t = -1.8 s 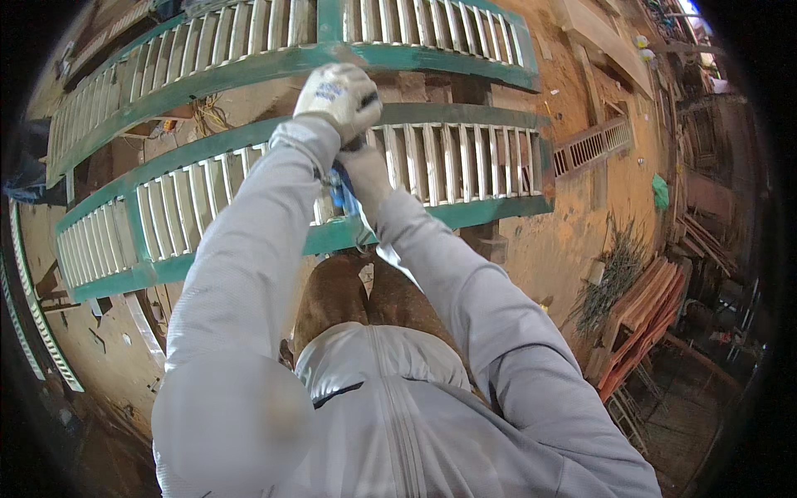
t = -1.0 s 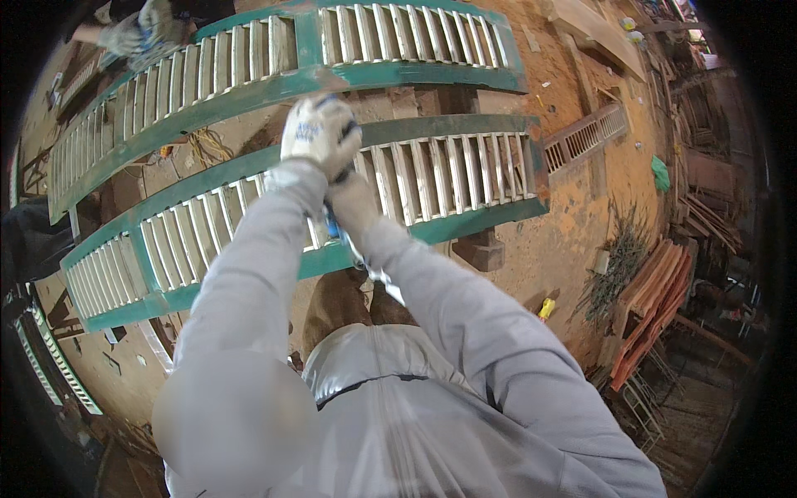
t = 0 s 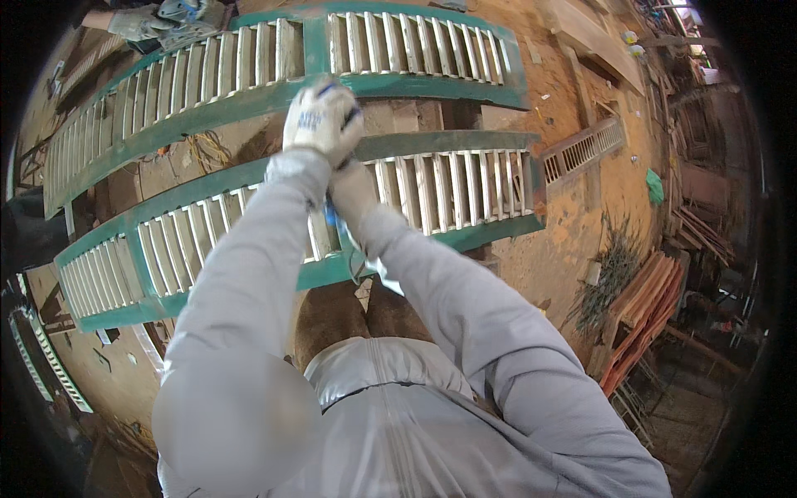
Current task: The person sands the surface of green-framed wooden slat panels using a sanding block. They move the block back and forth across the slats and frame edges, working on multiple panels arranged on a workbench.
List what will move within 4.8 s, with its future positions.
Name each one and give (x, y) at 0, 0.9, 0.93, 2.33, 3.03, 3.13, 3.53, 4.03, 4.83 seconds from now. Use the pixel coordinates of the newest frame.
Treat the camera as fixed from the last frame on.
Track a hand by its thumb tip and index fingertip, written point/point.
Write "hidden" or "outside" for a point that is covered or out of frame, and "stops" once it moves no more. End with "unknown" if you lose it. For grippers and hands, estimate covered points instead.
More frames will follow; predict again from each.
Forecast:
blue electric sander: (333, 164) (338, 199) (335, 187) (333, 191) (328, 153) (329, 141) (350, 254) (325, 143) (339, 229)
left hand: (358, 117)/(350, 107) (358, 154)/(354, 142) (357, 141)/(353, 129) (358, 148)/(353, 135) (352, 110)/(345, 102) (347, 102)/(342, 93) (380, 254)/(376, 239) (344, 103)/(339, 90) (367, 213)/(363, 201)
right hand: (313, 167)/(325, 167) (322, 196)/(329, 200) (320, 185)/(328, 192) (319, 196)/(326, 191) (312, 165)/(318, 168) (307, 160)/(315, 162) (344, 289)/(346, 269) (309, 159)/(316, 162) (327, 258)/(333, 245)

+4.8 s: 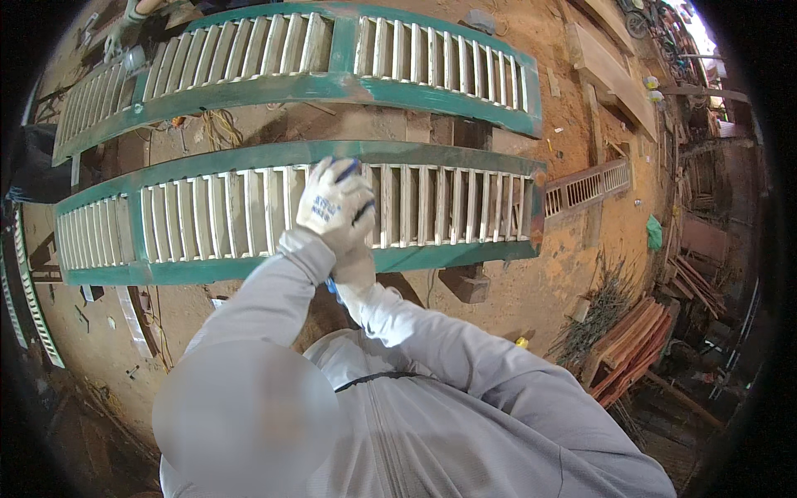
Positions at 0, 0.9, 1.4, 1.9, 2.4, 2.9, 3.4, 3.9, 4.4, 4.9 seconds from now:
blue electric sander: (339, 224) (359, 275) (384, 143) (293, 136) (193, 143) (160, 152) (275, 133) (349, 130) (246, 133) (176, 142)
left hand: (368, 213)/(367, 201) (377, 269)/(371, 245) (426, 134)/(412, 127) (318, 110)/(307, 114) (176, 125)/(172, 128) (147, 130)/(147, 128) (288, 103)/(280, 103) (377, 104)/(367, 107) (232, 108)/(228, 110) (150, 123)/(148, 123)
right hand: (322, 252)/(329, 240) (353, 287)/(354, 270) (407, 160)/(412, 143) (326, 143)/(333, 133) (196, 148)/(208, 135) (162, 159)/(171, 142) (297, 144)/(305, 122) (374, 145)/(380, 119) (272, 127)/(277, 121) (190, 134)/(199, 128)

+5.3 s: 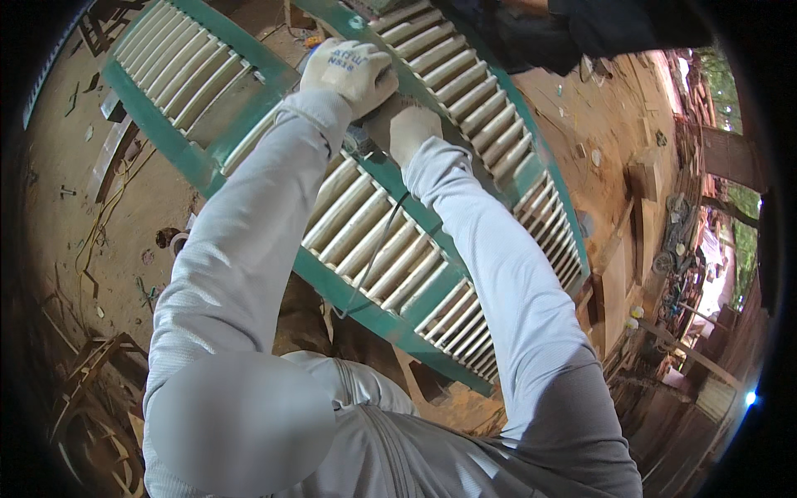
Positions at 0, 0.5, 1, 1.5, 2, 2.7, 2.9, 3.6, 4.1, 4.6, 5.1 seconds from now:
blue electric sander: (366, 110) (461, 218) (451, 205) (342, 82) (266, 29) (278, 39) (331, 65) (414, 175) (391, 138) (371, 130) (255, 33)
green louvered shutter panel: (344, 219) (344, 219) (344, 219) (344, 219) (344, 219) (344, 219) (344, 219) (344, 219) (337, 196) (327, 203) (315, 192)
left hand: (393, 75)/(383, 66) (502, 223)/(489, 217) (493, 212)/(480, 205) (363, 51)/(354, 47) outside outside (341, 28)/(331, 26) (444, 165)/(435, 142) (256, 188)/(266, 189) (257, 204)/(266, 208) (191, 156)/(185, 168)
right hand: (378, 118)/(387, 119) (464, 237)/(473, 222) (460, 222)/(470, 212) (353, 91)/(363, 93) (273, 30)/(287, 24) (267, 41)/(295, 31) (339, 86)/(363, 81) (430, 190)/(446, 171) (416, 170)/(440, 160) (397, 155)/(419, 147) (274, 44)/(297, 31)

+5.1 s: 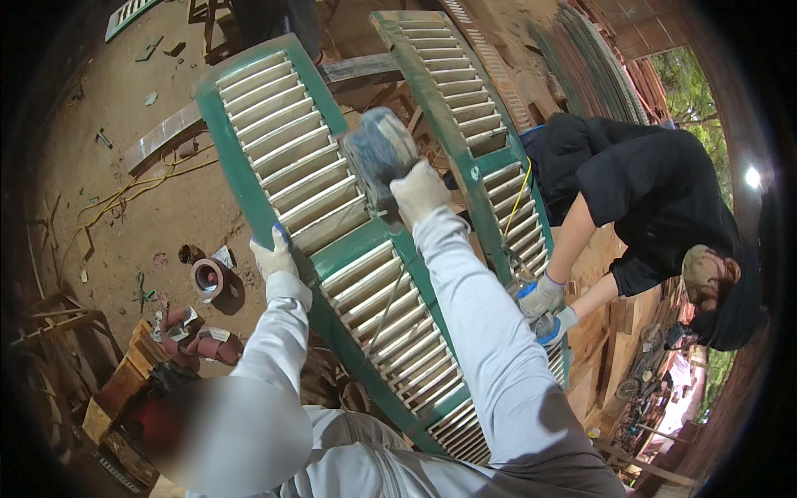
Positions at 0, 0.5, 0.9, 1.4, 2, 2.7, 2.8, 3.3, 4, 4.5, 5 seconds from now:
blue electric sander: (380, 156) (359, 112) (414, 221) (413, 221) (342, 85) (424, 235) (421, 226) (379, 143) (441, 291) (471, 341) (437, 270)
green louvered shutter panel: (376, 309) (381, 311) (383, 311) (383, 310) (382, 312) (385, 305) (386, 304) (385, 307) (384, 328) stops
left hand: (272, 226)/(256, 229) (279, 228)/(260, 234) (271, 218)/(254, 226) (270, 224)/(254, 231) (284, 235)/(261, 242) (281, 225)/(259, 236) (281, 226)/(258, 237) (282, 229)/(259, 239) (484, 304)/(472, 300) (505, 353)/(496, 351) (472, 276)/(463, 271)
right hand: (395, 180)/(412, 171) (375, 135)/(390, 132) (431, 250)/(447, 244) (431, 253)/(456, 231) (360, 108)/(381, 91) (430, 260)/(451, 243) (428, 253)/(450, 235) (384, 168)/(410, 156) (448, 316)/(449, 306) (469, 360)/(482, 340) (450, 299)/(452, 294)

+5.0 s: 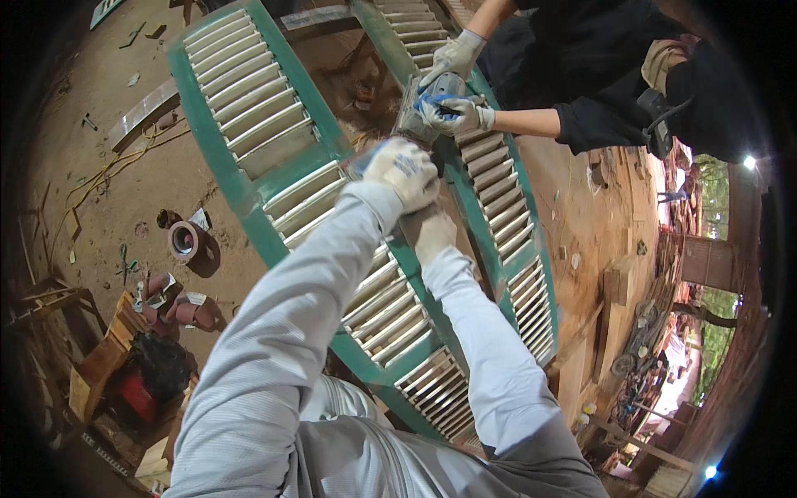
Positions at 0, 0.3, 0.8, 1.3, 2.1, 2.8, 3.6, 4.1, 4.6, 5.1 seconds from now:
blue electric sander: (396, 187) (411, 207) (458, 306) (426, 243) (343, 103) (429, 245) (428, 250) (452, 300) (459, 313) (455, 315)
left hand: (431, 185)/(421, 181) (445, 203)/(434, 199) (497, 319)/(487, 315) (465, 248)/(453, 244) (367, 68)/(359, 66) (466, 248)/(455, 243) (455, 235)/(444, 227) (489, 303)/(479, 298) (490, 307)/(485, 296) (487, 311)/(483, 298)
right hand: (414, 223)/(417, 219) (418, 231)/(420, 233) (467, 320)/(465, 314) (438, 265)/(442, 264) (362, 125)/(363, 124) (432, 268)/(438, 268) (418, 256)/(426, 248) (445, 316)/(454, 309) (458, 315)/(468, 306) (454, 315)/(462, 312)

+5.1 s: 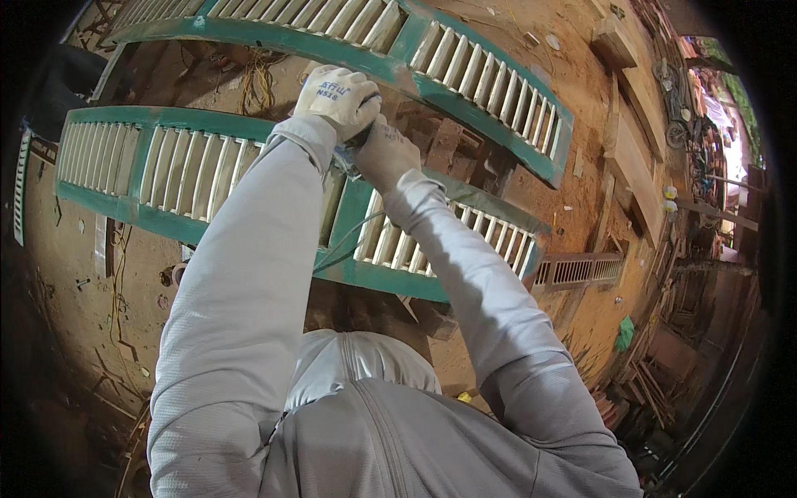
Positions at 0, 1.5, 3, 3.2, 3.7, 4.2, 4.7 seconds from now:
blue electric sander: (354, 137) (489, 186) (437, 159) (492, 185) (555, 228) (505, 191) (382, 142)
left hand: (376, 103)/(369, 96) (483, 204)/(489, 168) (437, 179)/(445, 140) (492, 203)/(501, 164) (556, 243)/(561, 217) (506, 211)/(513, 172) (387, 165)/(394, 119)
right hand: (353, 139)/(372, 130) (490, 197)/(491, 178) (453, 164)/(450, 159) (504, 186)/(500, 182) (556, 230)/(556, 223) (510, 196)/(512, 188) (401, 142)/(401, 140)

